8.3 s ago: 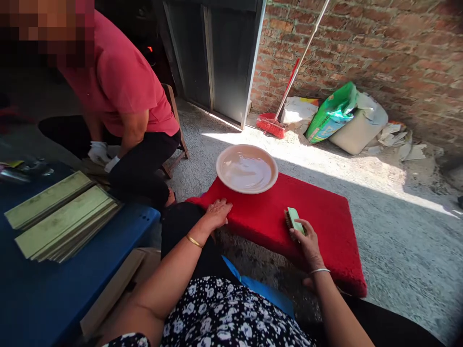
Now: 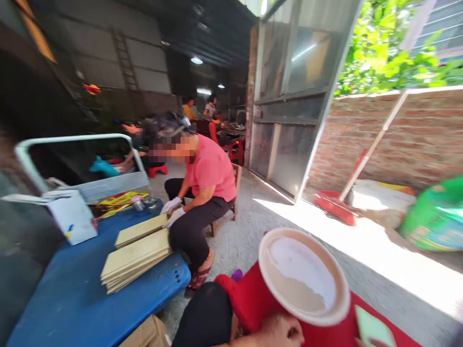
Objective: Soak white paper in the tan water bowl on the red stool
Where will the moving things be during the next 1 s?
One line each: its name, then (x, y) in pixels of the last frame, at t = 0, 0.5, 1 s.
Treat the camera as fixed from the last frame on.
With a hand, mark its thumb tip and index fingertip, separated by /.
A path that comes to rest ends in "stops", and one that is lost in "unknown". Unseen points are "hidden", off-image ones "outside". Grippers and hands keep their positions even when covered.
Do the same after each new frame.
left hand: (303, 339)/(306, 342) (300, 346)/outside (299, 344)/outside

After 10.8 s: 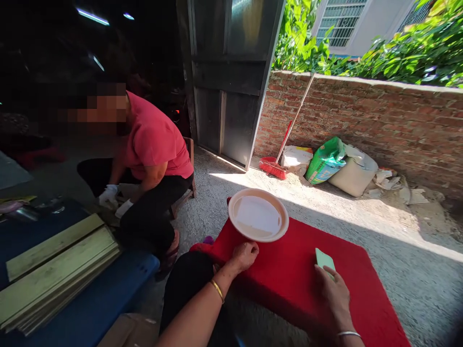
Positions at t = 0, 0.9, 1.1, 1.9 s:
light green scrub brush: (326, 264) (293, 306) (323, 311) (328, 303)
right hand: (305, 265)/(309, 265) (299, 326)/(298, 315) (326, 335)/(324, 323) (320, 315)/(322, 306)

